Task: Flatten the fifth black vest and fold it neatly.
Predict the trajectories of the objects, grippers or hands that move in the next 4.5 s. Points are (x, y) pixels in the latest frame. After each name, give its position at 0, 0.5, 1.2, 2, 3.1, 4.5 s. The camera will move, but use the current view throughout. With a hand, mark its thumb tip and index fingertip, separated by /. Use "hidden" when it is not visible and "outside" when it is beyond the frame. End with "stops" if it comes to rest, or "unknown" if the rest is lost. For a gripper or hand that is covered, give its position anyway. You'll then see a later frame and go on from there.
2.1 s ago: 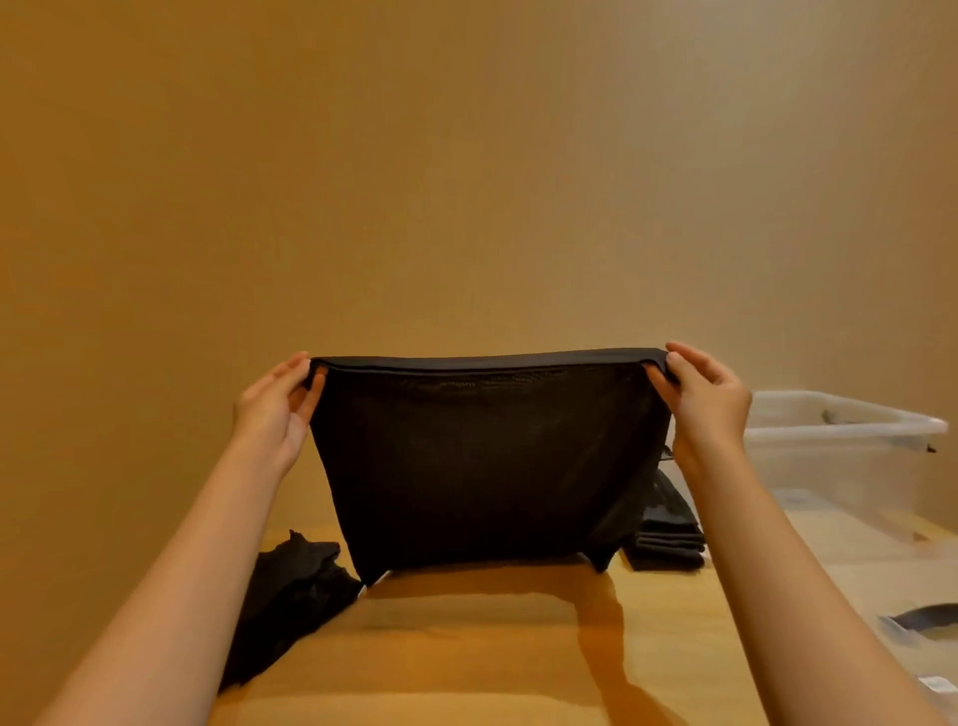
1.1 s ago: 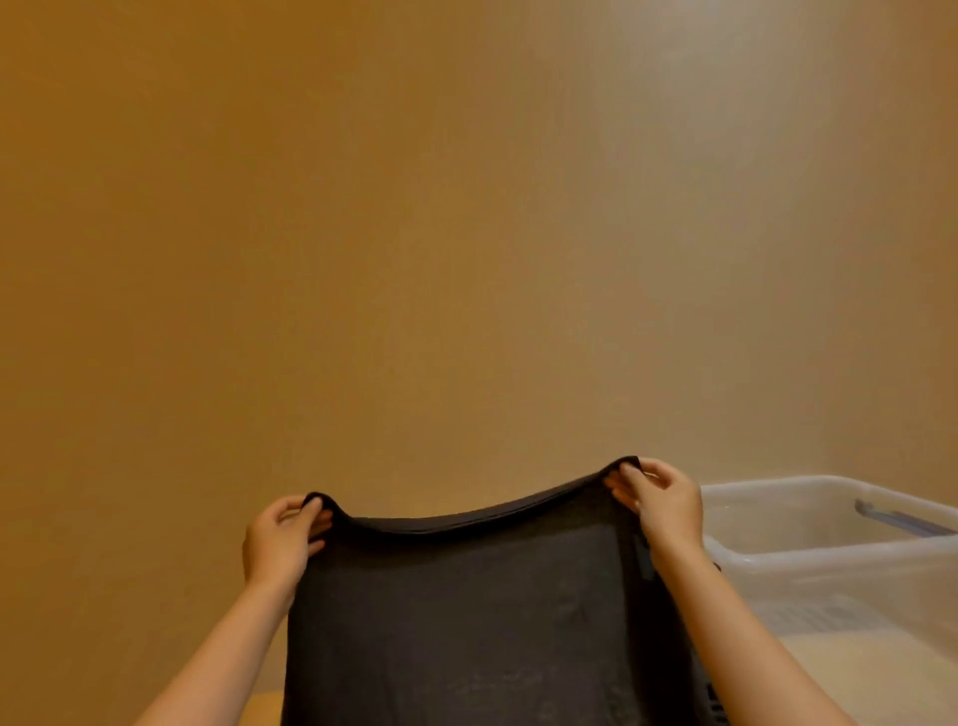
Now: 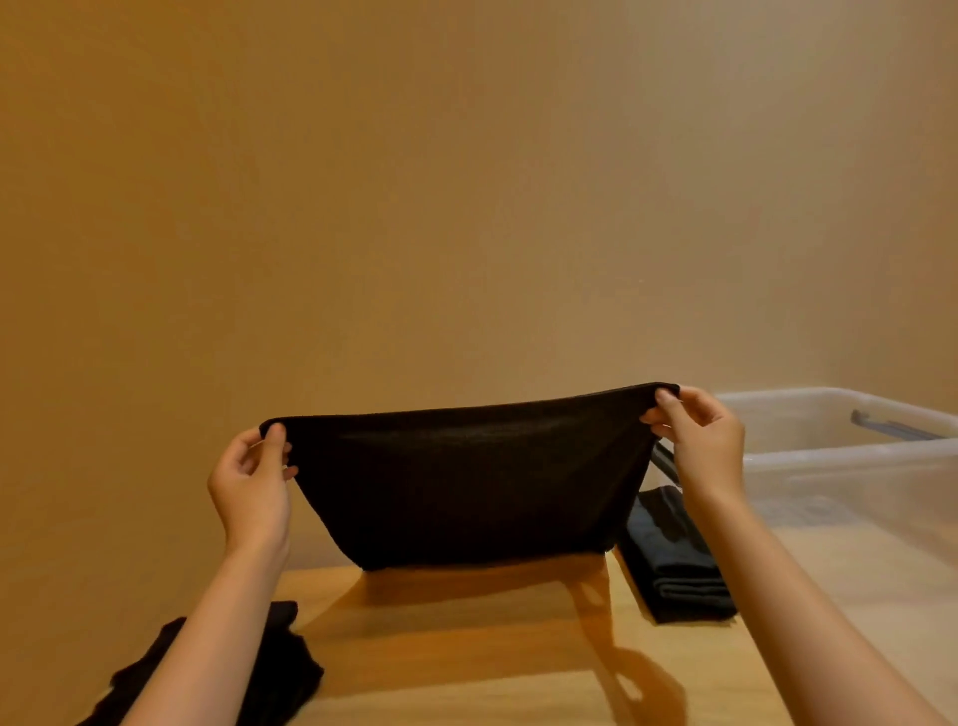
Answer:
black sleeveless vest: (479, 486) (483, 595) outside outside (488, 658) (499, 697)
left hand: (272, 428)/(284, 429) (209, 587)/(224, 581) outside outside (356, 535)/(342, 550) outside
right hand: (662, 391)/(653, 389) (740, 532)/(721, 536) outside outside (606, 503)/(604, 504) outside/(594, 706)

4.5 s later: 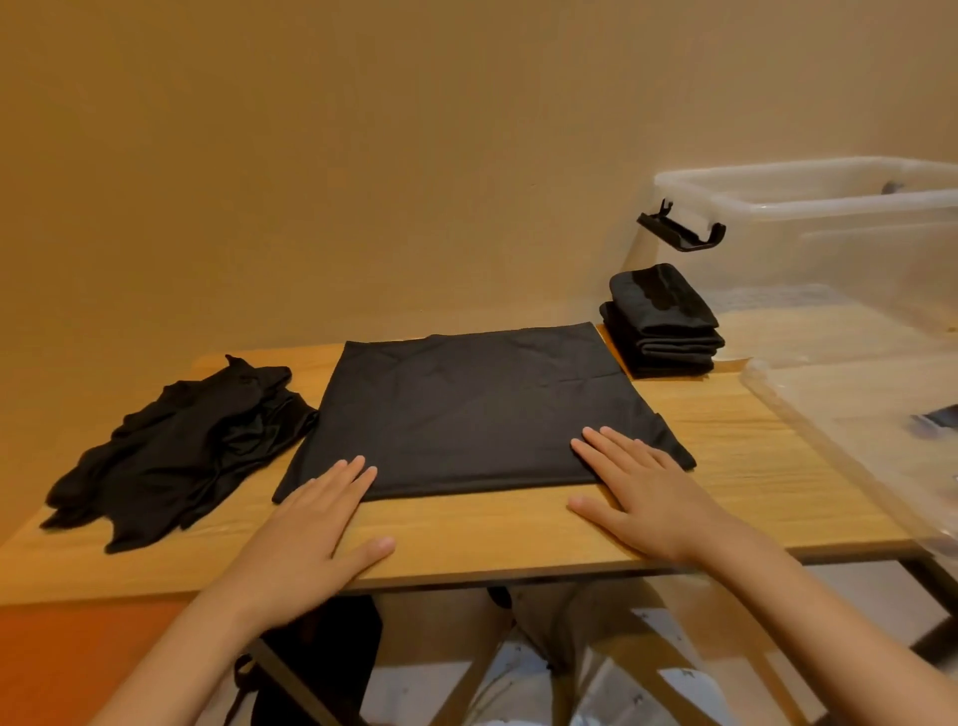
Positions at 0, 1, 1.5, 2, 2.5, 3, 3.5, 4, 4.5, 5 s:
black sleeveless vest: (482, 412) (481, 476) (487, 482) (490, 381) (507, 413) (476, 448) (463, 436) (479, 428) (529, 456) (526, 468)
left hand: (388, 541)/(376, 447) (270, 618)/(306, 553) (256, 630)/(312, 564) (200, 328)/(224, 325) (150, 144)/(180, 152) (324, 317)/(332, 329) (397, 383)/(395, 344) (388, 480)/(385, 430) (371, 490)/(370, 427) (348, 491)/(357, 435)
right hand: (582, 494)/(569, 427) (701, 560)/(662, 515) (711, 546)/(673, 517) (761, 274)/(748, 270) (759, 97)/(747, 124) (581, 285)/(590, 294) (462, 365)/(472, 338) (362, 560)/(370, 466) (474, 635)/(456, 557) (522, 581)/(471, 544)

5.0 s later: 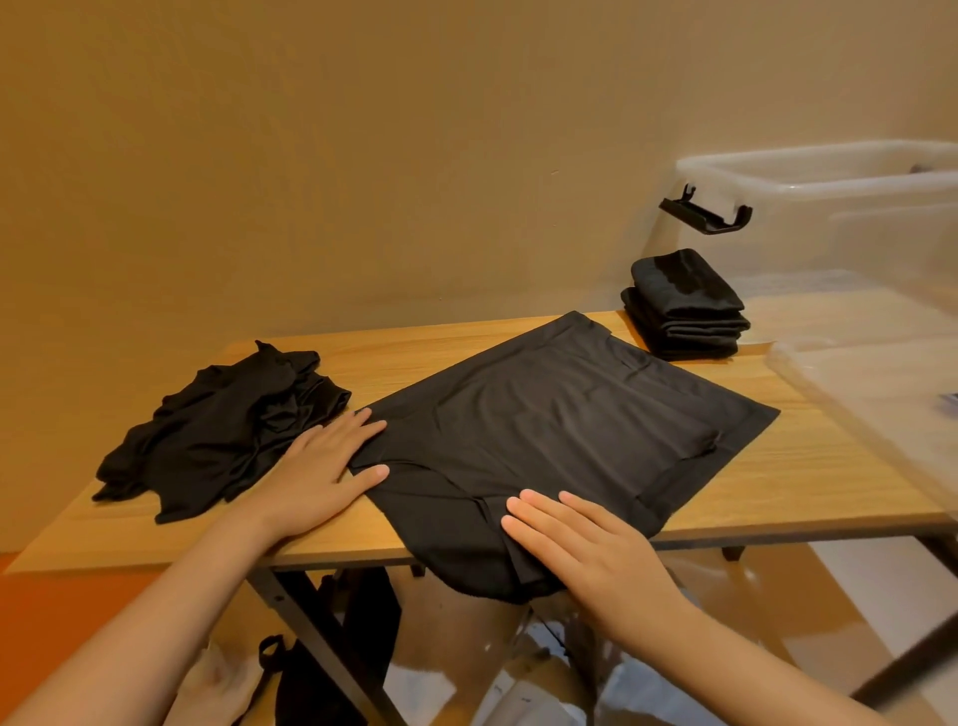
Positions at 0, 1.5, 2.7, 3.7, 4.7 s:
black sleeveless vest: (557, 446) (562, 471) (566, 425) (567, 406) (565, 254)
left hand: (385, 466)/(388, 416) (321, 565)/(352, 549) (455, 394)/(458, 399) (458, 334)/(469, 340) outside
right hand: (555, 554)/(505, 518) (683, 498)/(666, 528) (625, 404)/(648, 412) (640, 326)/(647, 334) outside

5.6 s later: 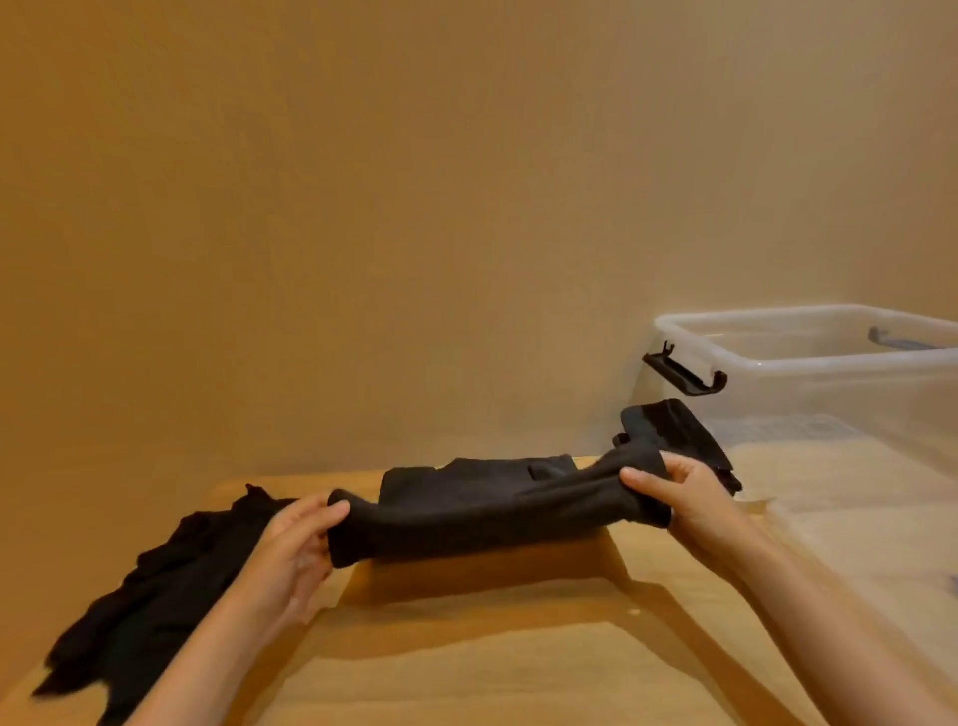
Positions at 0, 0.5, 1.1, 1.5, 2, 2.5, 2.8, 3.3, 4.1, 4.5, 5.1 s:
black sleeveless vest: (497, 506) (507, 648) (514, 586) (509, 599) (511, 608) (512, 602) (513, 599) (511, 597) (514, 628) (510, 601) (505, 603)
left hand: (365, 502)/(367, 507) outside (361, 559)/(373, 557) (384, 532)/(375, 529) (537, 554)/(531, 518) (523, 553)/(520, 545) (529, 558)/(524, 547) (425, 626)/(429, 596) outside outside/(408, 700) outside/(409, 702)
right hand: (623, 478)/(606, 468) (672, 711)/(653, 697) (639, 530)/(631, 513) (617, 501)/(622, 495) (577, 492)/(580, 495) (596, 502)/(595, 498) (556, 553)/(547, 537) (602, 571)/(590, 567) (678, 714)/(664, 698) (612, 573)/(602, 573) (606, 574)/(597, 575)

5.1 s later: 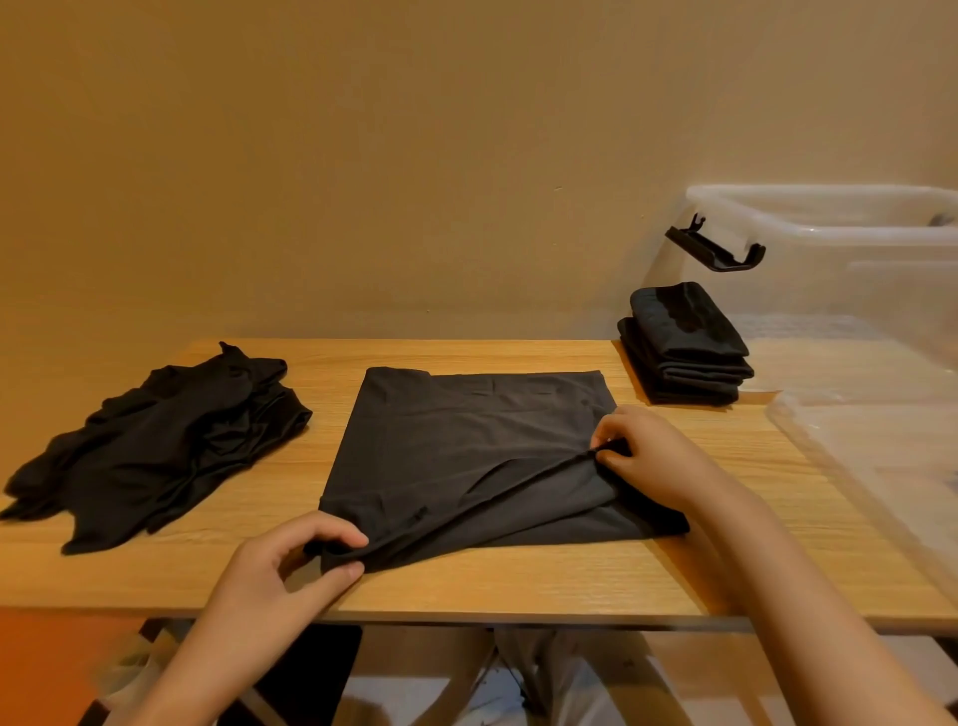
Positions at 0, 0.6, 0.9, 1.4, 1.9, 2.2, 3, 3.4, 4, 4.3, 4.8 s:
black sleeveless vest: (486, 464) (494, 464) (495, 444) (490, 446) (491, 443) (495, 439) (490, 443) (483, 438) (495, 442) (488, 444) (528, 472)
left hand: (360, 573)/(377, 544) (331, 503)/(342, 489) (357, 356)/(355, 341) (398, 367)/(397, 355) (401, 387)/(393, 370) (370, 397)/(355, 411) (374, 363)/(365, 382) (381, 351)/(357, 351) (435, 437)/(423, 388) (523, 485)/(500, 403) (536, 648)/(547, 527)
right hand: (594, 447)/(586, 447) (650, 439)/(636, 435) (627, 364)/(617, 361) (596, 353)/(592, 351) (556, 356)/(561, 337) (505, 404)/(516, 372) (505, 392)/(513, 366) (509, 389)/(518, 355) (557, 406)/(569, 379) (517, 413)/(514, 378) (594, 480)/(593, 434)

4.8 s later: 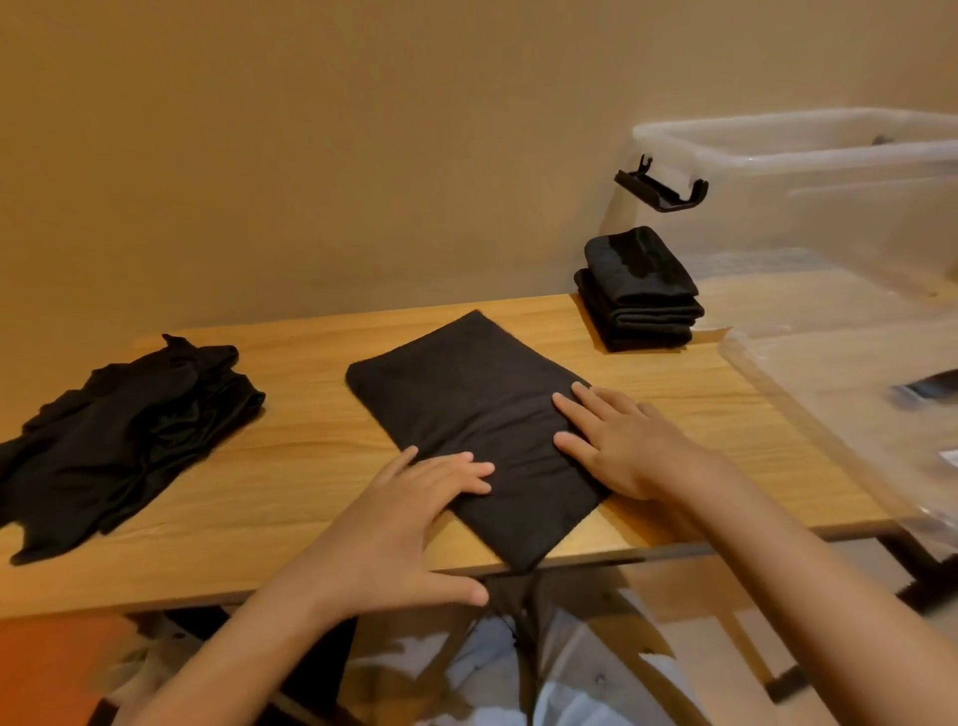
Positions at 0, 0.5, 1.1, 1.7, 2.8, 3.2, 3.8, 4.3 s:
black sleeveless vest: (486, 431) (497, 455) (486, 435) (487, 423) (478, 419) (478, 419) (489, 414) (468, 484)
left hand: (498, 594)/(505, 481) (420, 563)/(476, 526) (389, 392)/(411, 387) (408, 366)/(410, 377) (450, 406)/(449, 364) (455, 417)/(452, 365) (429, 383)/(451, 367) (414, 621)/(427, 500)
right hand: (552, 432)/(550, 388) (606, 572)/(564, 483) (580, 378)/(558, 372) (551, 352)/(555, 343) (494, 388)/(509, 349) (513, 368)/(518, 345) (406, 488)/(422, 419) (566, 632)/(519, 479)

